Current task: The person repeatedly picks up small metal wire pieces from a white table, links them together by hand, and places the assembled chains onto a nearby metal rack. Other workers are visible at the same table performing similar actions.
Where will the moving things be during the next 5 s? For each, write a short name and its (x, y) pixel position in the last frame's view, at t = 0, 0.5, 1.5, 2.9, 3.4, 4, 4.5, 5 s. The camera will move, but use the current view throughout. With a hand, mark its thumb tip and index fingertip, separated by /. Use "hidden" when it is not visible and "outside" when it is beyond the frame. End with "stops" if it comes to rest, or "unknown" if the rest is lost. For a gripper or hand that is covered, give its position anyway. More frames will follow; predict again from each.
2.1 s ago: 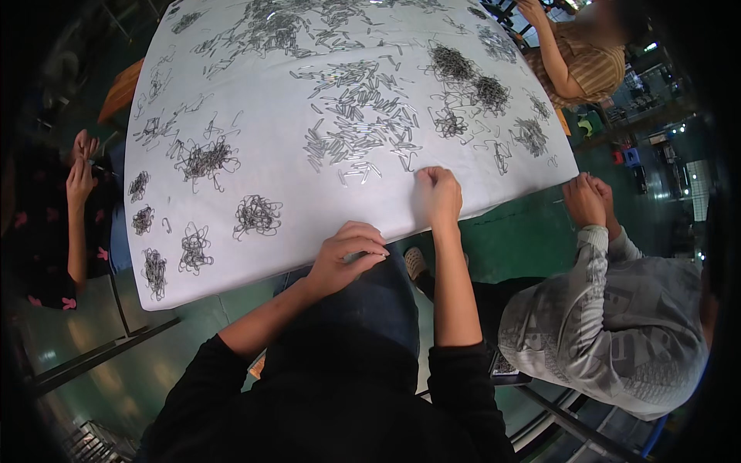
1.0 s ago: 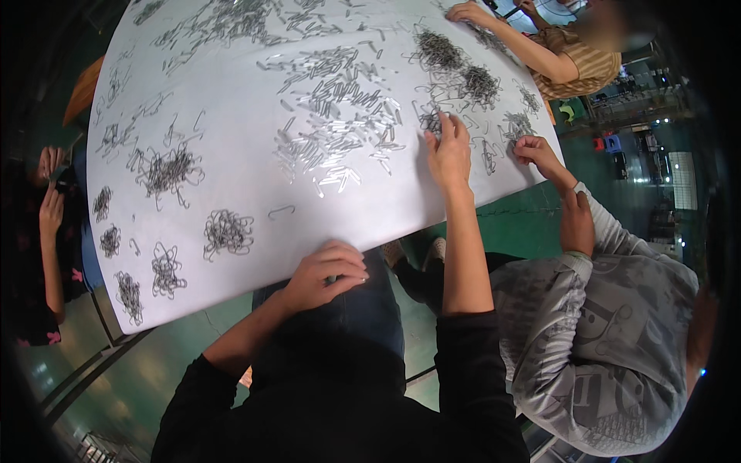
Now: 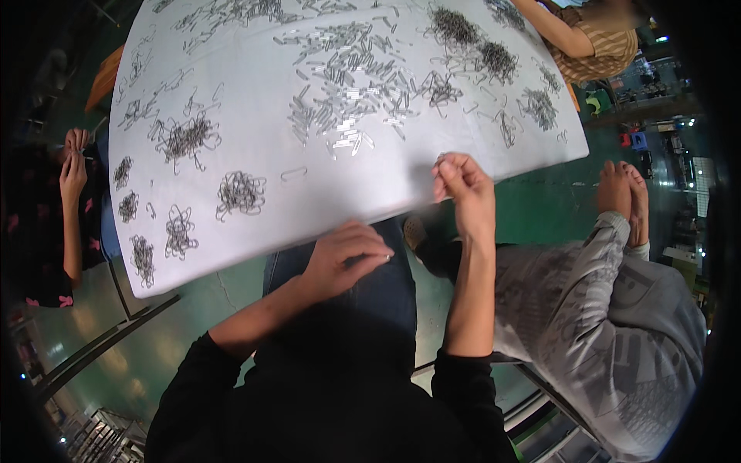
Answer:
chain of metal hooks and links: (388, 256) (396, 258) (390, 253) (401, 249) (404, 249) (388, 239) (397, 246) (396, 256)
metal wire hook: (440, 169) (406, 254) hidden hidden hidden hidden hidden hidden
metal wire hook: hidden hidden hidden hidden (416, 82) (433, 175) (413, 241) hidden
left hand: (384, 258)/(387, 253) (386, 257)/(393, 248) (395, 147)/(392, 138) (390, 254)/(398, 244) (391, 254)/(398, 244) (390, 245)/(390, 233) (391, 249)/(391, 227) (342, 145)/(341, 139)
right hand: (444, 165)/(439, 164) (408, 256)/(411, 252) (402, 253)/(407, 251) (456, 109)/(456, 95) (421, 84)/(434, 88) (431, 182)/(428, 179) (413, 246)/(414, 241) (414, 257)/(419, 255)

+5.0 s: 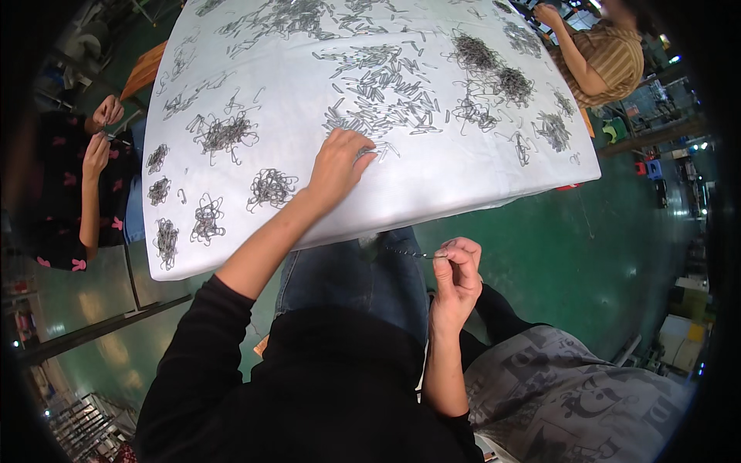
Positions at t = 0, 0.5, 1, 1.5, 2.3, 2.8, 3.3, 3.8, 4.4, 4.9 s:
chain of metal hooks and links: (415, 255) (412, 248) (420, 237) (418, 238) (414, 239) (413, 238) (403, 240) (406, 236) (419, 248) (428, 262)
flat oblong metal link: hidden (401, 163) (427, 227) hidden hidden hidden hidden hidden hidden hidden
flat oblong metal link: hidden hidden hidden hidden hidden hidden (377, 137) (421, 213) hidden hidden
left hand: (370, 155)/(369, 149) (390, 174)/(395, 164) (414, 232)/(422, 225) (411, 243)/(420, 234) (409, 243)/(414, 232) (398, 216)/(399, 202) (386, 156)/(383, 148) (415, 219)/(416, 212) (416, 251)/(420, 243) (419, 267)/(427, 256)
right hand: (431, 257)/(437, 255) (423, 250)/(426, 247) (415, 243)/(420, 237) (461, 124)/(470, 131) (428, 240)/(429, 235) (435, 241)/(438, 240) (419, 239)/(422, 238) (415, 234)/(419, 231) (392, 144)/(407, 122) (486, 143)/(473, 127)

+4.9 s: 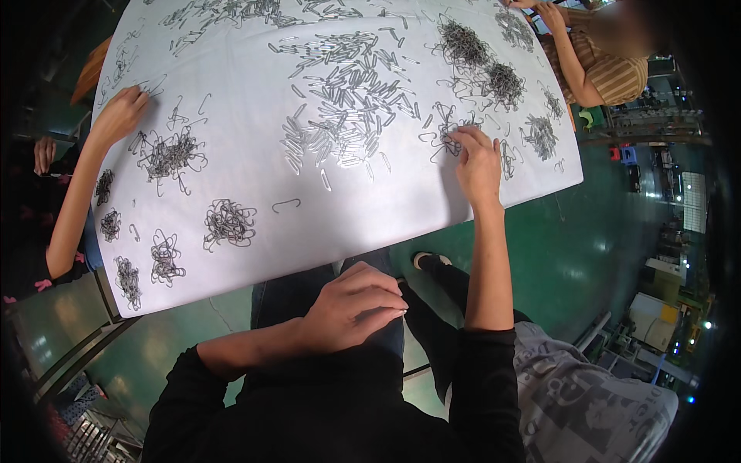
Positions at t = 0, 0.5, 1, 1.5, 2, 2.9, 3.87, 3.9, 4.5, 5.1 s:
chain of metal hooks and links: (404, 310) (398, 310) (395, 307) (391, 299) (388, 283) (388, 286) (388, 289) (386, 290) (382, 294) (388, 297)
metal wire hook: hidden (456, 112) (430, 138) (420, 142) (408, 289) hidden hidden hidden hidden hidden
metal wire hook: hidden hidden hidden (417, 165) (417, 165) (417, 165) (422, 181) (418, 173) (403, 303) (423, 301)
left hand: (394, 312)/(402, 306) (387, 310)/(393, 305) (388, 309)/(393, 303) (385, 300)/(388, 297) (385, 286)/(392, 277) (382, 149)/(387, 144) (381, 292)/(392, 283) (379, 295)/(390, 286) (375, 294)/(382, 275) (358, 204)/(371, 188)
right hand: (469, 153)/(456, 134) (461, 115)/(459, 111) (436, 143)/(436, 141) (426, 149)/(428, 145) (406, 293)/(411, 289) (402, 293)/(411, 288) (427, 193)/(428, 190) (426, 179)/(427, 178) (409, 307)/(410, 296) (404, 300)/(415, 297)

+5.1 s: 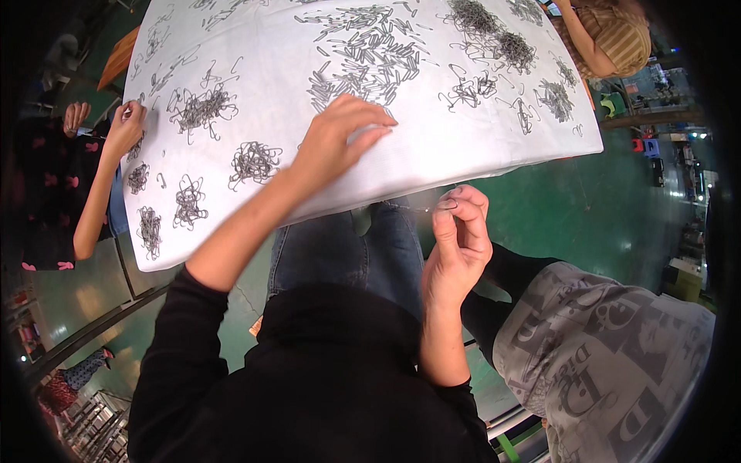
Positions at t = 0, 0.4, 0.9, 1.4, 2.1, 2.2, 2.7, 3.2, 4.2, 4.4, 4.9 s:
chain of metal hooks and links: (411, 208) (413, 212) (414, 203) (425, 201) (404, 199) (401, 201) (419, 207) (397, 220) (421, 207) (409, 203) (429, 211)
flat oblong metal link: hidden (395, 93) (438, 166) hidden hidden hidden hidden hidden hidden hidden hidden
metal wire hook: hidden hidden hidden hidden (458, 91) (460, 105) (441, 192) hidden hidden hidden hidden
left hand: (381, 135)/(392, 119) (382, 120)/(396, 113) (432, 172)/(441, 164) (413, 206)/(426, 196) (408, 204)/(417, 188) (408, 203)/(415, 181) (414, 211)/(418, 177) (347, 123)/(350, 113) (420, 201)/(422, 191) (412, 218)/(417, 206) (417, 213)/(427, 203)
right hand: (428, 213)/(439, 208) (416, 218)/(427, 214) (424, 202)/(433, 200) (463, 158)/(466, 153) (457, 87)/(452, 91) (462, 103)/(456, 108) (443, 204)/(440, 200) (445, 220)/(453, 216) (407, 209)/(413, 206) (454, 121)/(454, 120) (447, 97)/(446, 101)

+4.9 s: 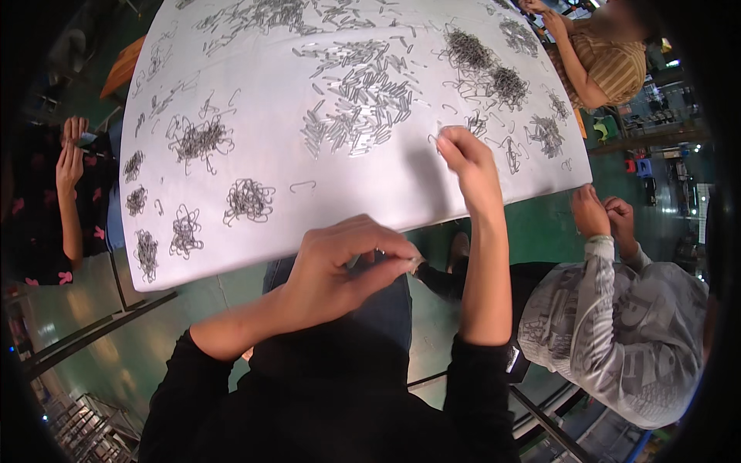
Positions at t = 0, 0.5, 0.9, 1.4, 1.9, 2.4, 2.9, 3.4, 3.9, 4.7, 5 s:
chain of metal hooks and links: (411, 264) (415, 255) (393, 254) (403, 258) (400, 268) (421, 297) (399, 335) (397, 336) (392, 335) (411, 336) (423, 322)
metal wire hook: (434, 141) (438, 238) (436, 269) hidden hidden hidden hidden hidden hidden hidden hidden
left hand: (400, 265)/(409, 256) (404, 259)/(413, 244) (402, 115)/(404, 108) (418, 97)/(419, 93) (417, 247)/(422, 243) (400, 300)/(407, 289) (396, 346)/(404, 327) (394, 342)/(391, 328) (389, 341)/(392, 327) (406, 338)/(402, 328) (417, 322)/(419, 313)
right hand: (437, 142)/(436, 145) (430, 255)/(431, 244) (419, 266)/(431, 259) (405, 269)/(416, 265) (396, 269)/(409, 266) (454, 205)/(454, 202) (452, 122)/(456, 120) (444, 141)/(451, 138) (454, 142)/(460, 141) (447, 132)/(446, 126) (449, 133)/(453, 128)

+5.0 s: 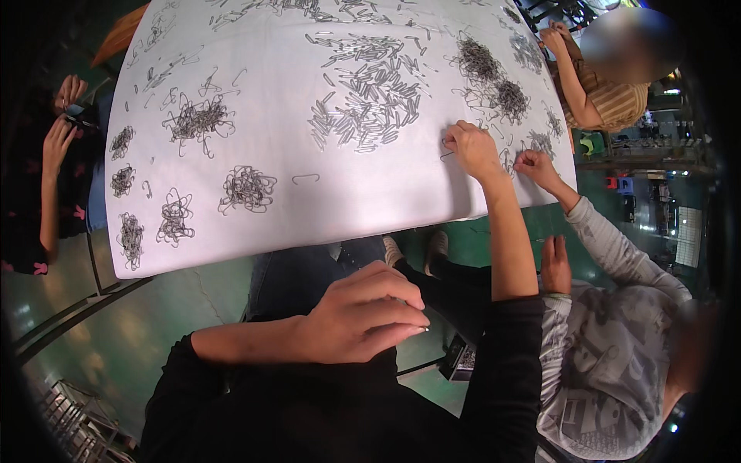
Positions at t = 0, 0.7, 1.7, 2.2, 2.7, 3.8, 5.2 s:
chain of metal hooks and links: (424, 329) (400, 233) (507, 264) (486, 354) (454, 432) outside (416, 452)
metal wire hook: (447, 148) (477, 240) hidden hidden hidden hidden hidden
left hand: (417, 327)/(422, 322) (417, 282)/(425, 277) (454, 202)/(463, 197) (427, 202)/(470, 201) (426, 182)/(466, 188) (427, 170)/(467, 176) (428, 177)/(467, 182)
right hand: (448, 139)/(453, 134) (485, 245)/(478, 244) (627, 387)/(634, 369) unknown

